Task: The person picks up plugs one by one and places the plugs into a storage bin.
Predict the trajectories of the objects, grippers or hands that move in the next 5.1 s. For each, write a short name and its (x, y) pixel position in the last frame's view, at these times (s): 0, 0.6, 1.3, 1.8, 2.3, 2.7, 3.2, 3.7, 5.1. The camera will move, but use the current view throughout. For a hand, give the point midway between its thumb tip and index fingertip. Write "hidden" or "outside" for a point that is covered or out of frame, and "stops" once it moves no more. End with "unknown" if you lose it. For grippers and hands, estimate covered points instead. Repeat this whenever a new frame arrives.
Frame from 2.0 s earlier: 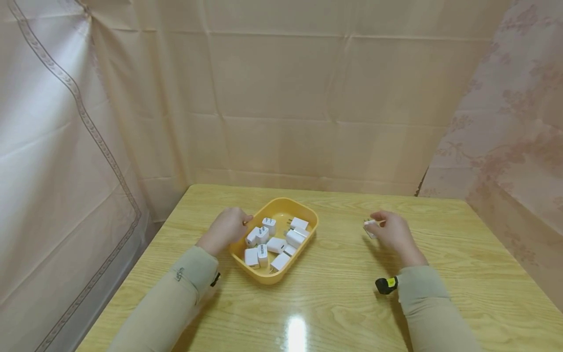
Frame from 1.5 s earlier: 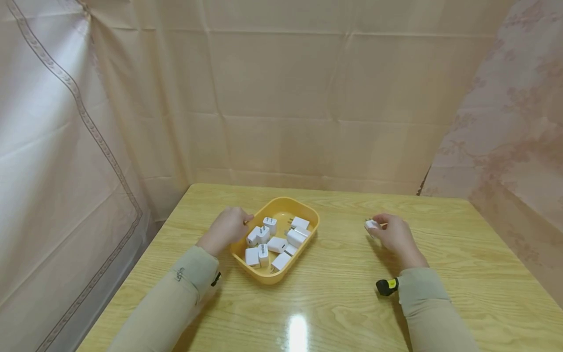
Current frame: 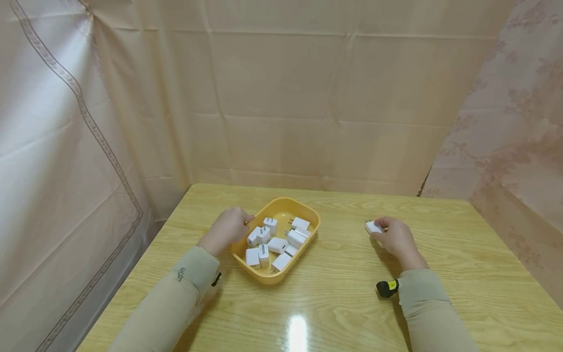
white plug adapter: (374, 228) (375, 226) (377, 220) (376, 217) (363, 215) (351, 214) (331, 213) (313, 216) (289, 230)
right hand: (373, 230) (374, 226) (377, 221) (376, 218) (364, 216) (351, 215) (331, 215) (312, 220) (288, 234)

